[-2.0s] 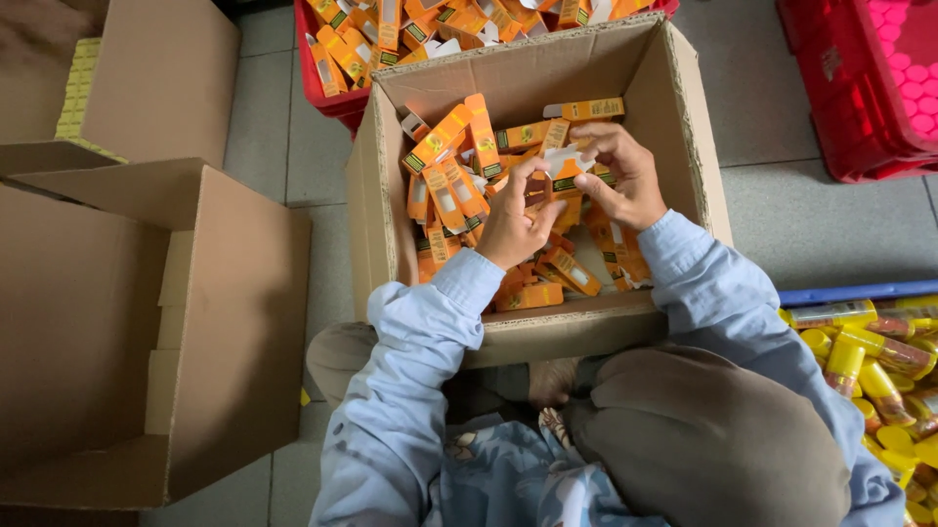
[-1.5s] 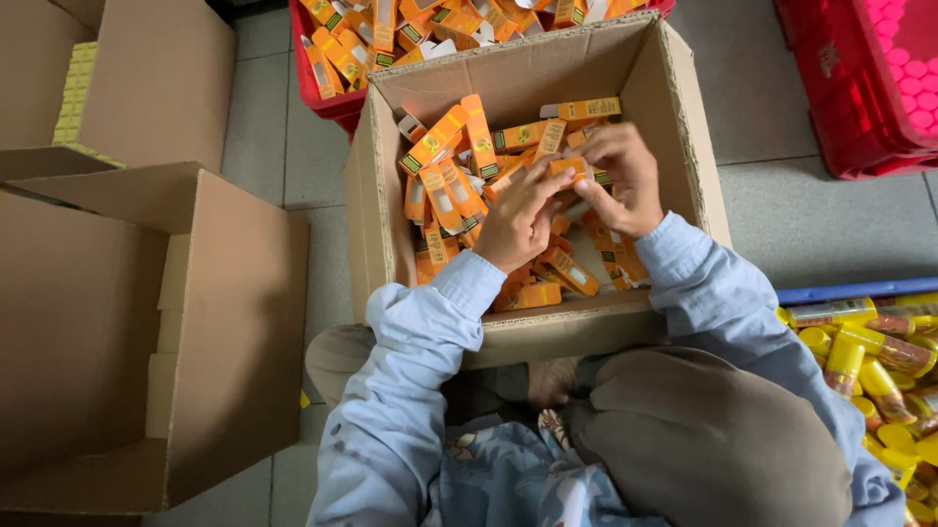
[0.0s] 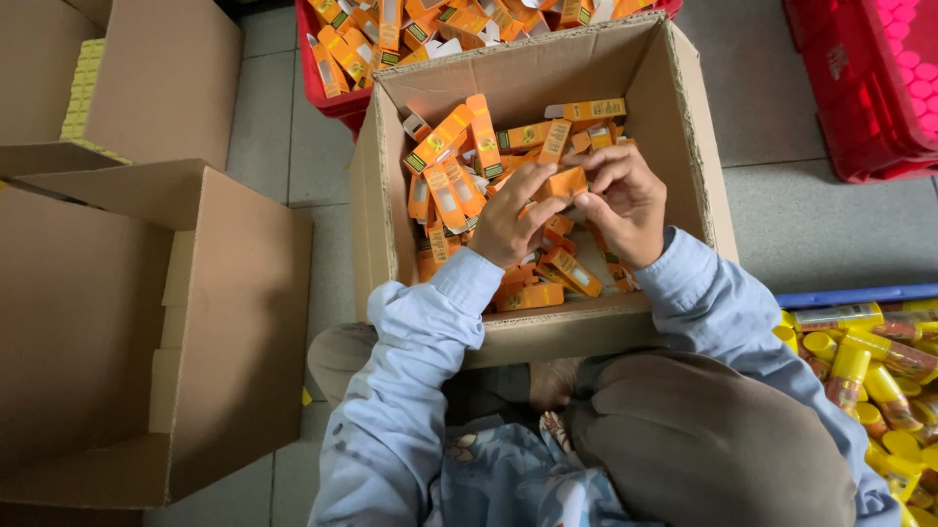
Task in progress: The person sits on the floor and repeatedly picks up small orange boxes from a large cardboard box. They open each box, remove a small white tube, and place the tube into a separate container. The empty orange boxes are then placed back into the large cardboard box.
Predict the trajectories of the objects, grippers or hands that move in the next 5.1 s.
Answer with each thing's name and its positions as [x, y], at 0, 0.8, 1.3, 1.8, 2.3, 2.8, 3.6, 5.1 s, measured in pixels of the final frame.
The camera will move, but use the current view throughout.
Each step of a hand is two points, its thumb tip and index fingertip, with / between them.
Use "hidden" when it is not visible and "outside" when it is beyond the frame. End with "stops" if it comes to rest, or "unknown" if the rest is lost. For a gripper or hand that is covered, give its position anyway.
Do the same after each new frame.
small orange carton: [563, 186] [562, 188] [567, 187] [566, 188] [541, 186] [530, 188] [550, 209] [514, 174]
left hand: [551, 209]/[570, 197] [539, 210]/[567, 192] [539, 195]/[568, 188] [533, 200]/[566, 187] [527, 166]/[505, 136] [511, 164]/[523, 174] [542, 176]/[536, 172] [529, 169]/[592, 211]
right hand: [576, 194]/[590, 193] [561, 209]/[571, 181] [565, 208]/[571, 197] [565, 204]/[583, 199] [600, 159]/[600, 149] [564, 197]/[560, 174] [571, 201]/[582, 200] [603, 172]/[612, 171]

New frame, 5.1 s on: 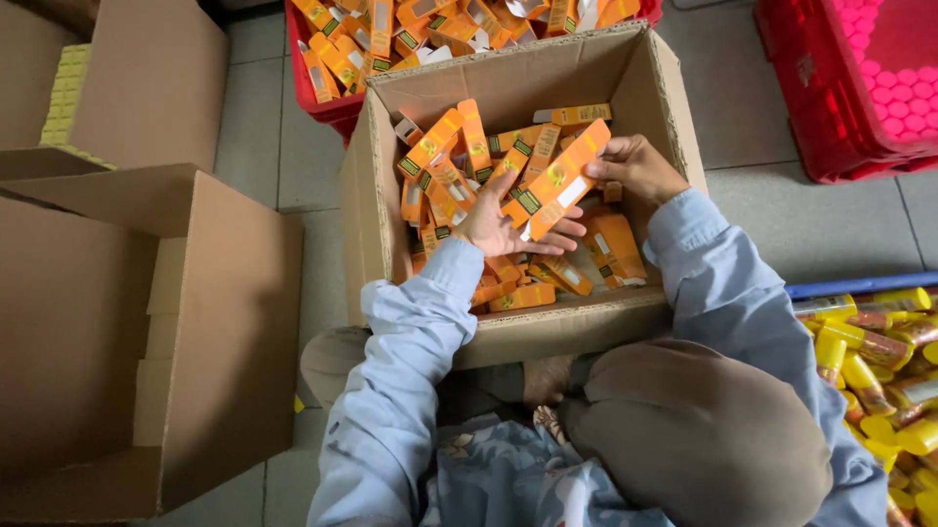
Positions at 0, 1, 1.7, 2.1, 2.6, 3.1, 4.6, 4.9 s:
small orange carton: [557, 180] [538, 235] [528, 157] [550, 161] [568, 173] [559, 178] [540, 190] [543, 204]
left hand: [512, 167]/[574, 208] [558, 218]/[543, 217] [538, 177]/[516, 146] [559, 192]/[531, 135] [573, 210]/[564, 154] [558, 202]/[552, 166] [561, 218]/[530, 156] [560, 228]/[540, 154]
right hand: [584, 169]/[593, 168] [547, 196]/[514, 186] [548, 210]/[536, 154] [554, 179]/[566, 135] [556, 198]/[565, 147] [556, 193]/[561, 155] [546, 184]/[548, 155] [559, 190]/[573, 155]

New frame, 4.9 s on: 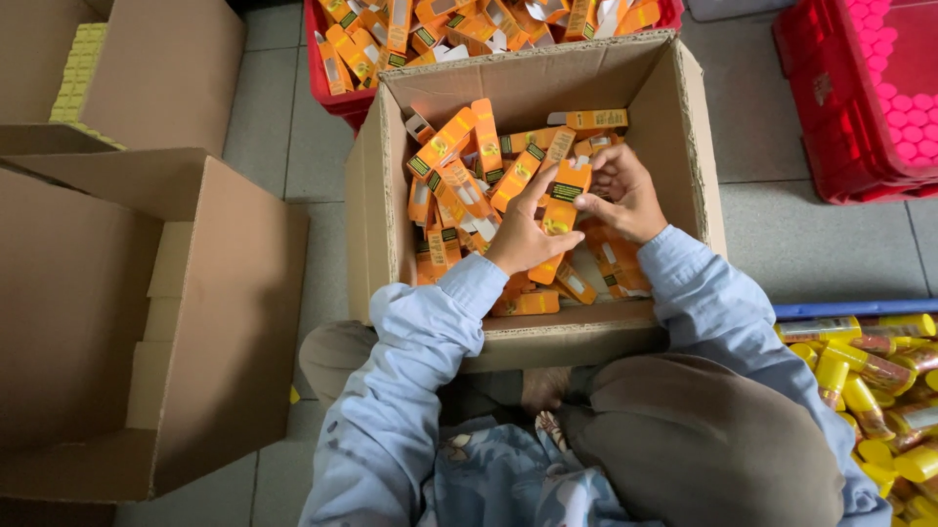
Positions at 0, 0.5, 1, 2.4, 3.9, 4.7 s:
small orange carton: [560, 212] [555, 223] [549, 212] [547, 213] [564, 187] [560, 193]
left hand: [576, 237]/[561, 161] [570, 230]/[537, 172] [562, 220]/[530, 180] [570, 209]/[554, 192] [574, 215]/[555, 171] [560, 214]/[555, 194]
right hand: [577, 199]/[593, 164] [567, 208]/[579, 180] [555, 206]/[563, 182] [550, 214]/[558, 199] [571, 184]/[581, 166] [550, 213]/[575, 188]

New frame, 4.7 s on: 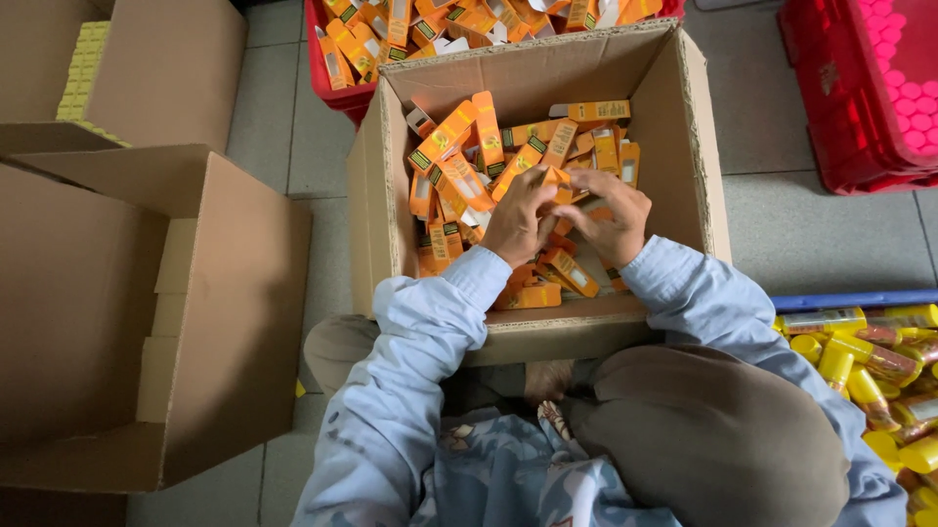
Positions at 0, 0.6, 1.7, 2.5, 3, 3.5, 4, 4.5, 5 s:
small orange carton: [558, 184] [561, 201] [561, 218] [564, 225] [569, 222] [573, 216] [522, 183] [534, 192] [536, 203]
left hand: [559, 206]/[554, 186] [561, 218]/[558, 209] [564, 236]/[575, 235] [554, 250]/[579, 242] [567, 239]/[569, 222] [563, 225]/[575, 215] [488, 161]/[501, 176] [506, 158]/[531, 167] [514, 165]/[522, 169]
right hand: [549, 204]/[573, 179] [584, 205]/[567, 198] [587, 230]/[578, 224] [581, 240]/[582, 234] [575, 224]/[583, 208] [570, 220]/[576, 201] [564, 174]/[554, 163] [561, 200]/[549, 179] [569, 183]/[571, 194]

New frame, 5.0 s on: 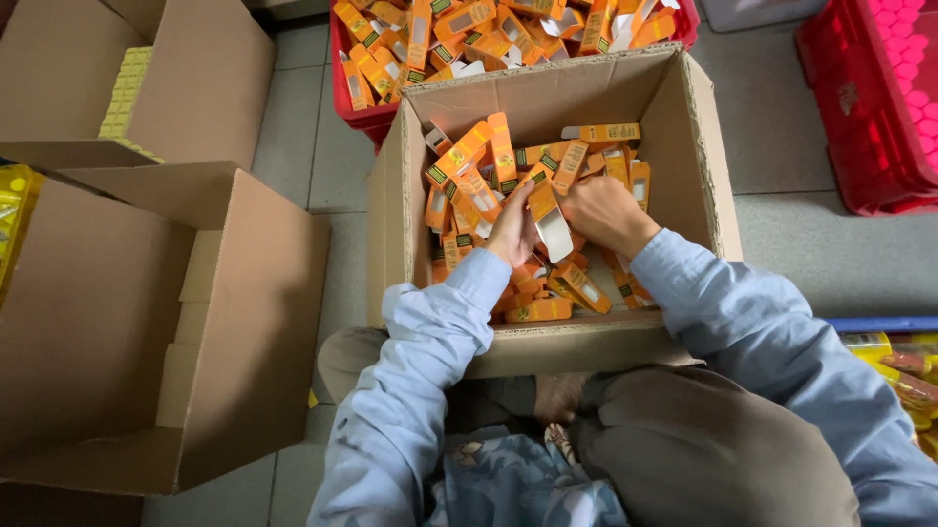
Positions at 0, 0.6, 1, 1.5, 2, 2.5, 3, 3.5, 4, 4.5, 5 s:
small orange carton: [548, 218] [559, 215] [555, 203] [471, 160] [483, 156] stops
small orange carton: hidden hidden hidden hidden [645, 249] [597, 187] [565, 182] [572, 192] [571, 192] [588, 170] [573, 182]
left hand: [527, 181]/[535, 185] [537, 180]/[549, 191] [530, 173]/[517, 183] [470, 152]/[430, 136] [504, 165]/[484, 141] [595, 220]/[570, 169] [587, 200]/[556, 219] [586, 196]/[574, 190] [573, 187]/[560, 172] [557, 181]/[542, 154] [569, 192]/[561, 165]
right hand: [581, 198]/[583, 209] [577, 191]/[586, 200] [579, 211]/[562, 201] [607, 229]/[609, 231] [618, 240]/[621, 242] [624, 182]/[622, 182] [596, 175]/[593, 168] [590, 179]/[595, 178] [592, 178]/[603, 143] [582, 196]/[609, 181] [584, 187]/[590, 144]

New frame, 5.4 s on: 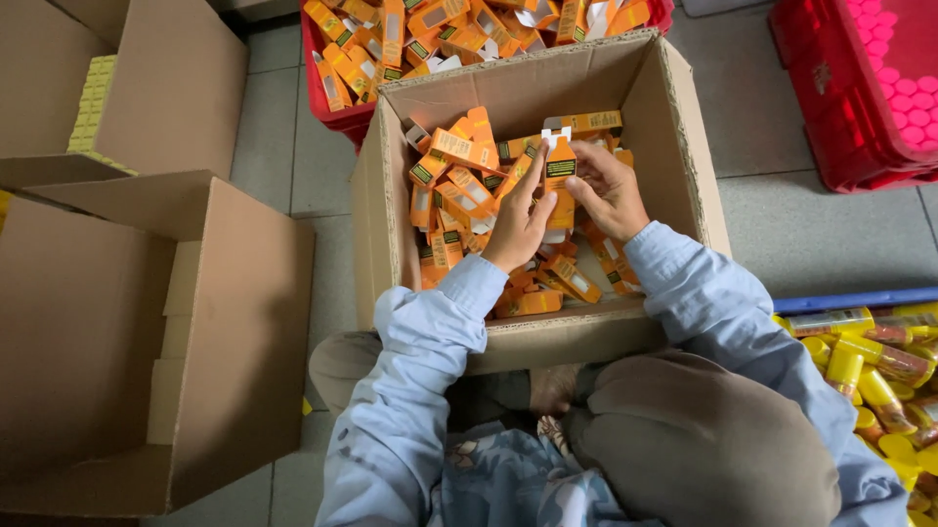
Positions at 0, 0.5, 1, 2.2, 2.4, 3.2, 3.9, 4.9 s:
small orange carton: [558, 179] [568, 198] [565, 202] [563, 172] [565, 174] [563, 186] stops
left hand: [552, 191]/[545, 141] [565, 203]/[562, 161] [557, 192]/[554, 149] [551, 198]/[562, 157] [554, 199]/[564, 159] [560, 204]/[553, 171] [569, 211]/[567, 198] [557, 208]/[564, 189]
right hand: [566, 179]/[566, 143] [575, 176]/[574, 176] [582, 168]/[575, 166] [565, 182]/[576, 131] [563, 187]/[572, 139] [551, 204]/[575, 163] [557, 209]/[563, 180] [569, 197]/[568, 183]

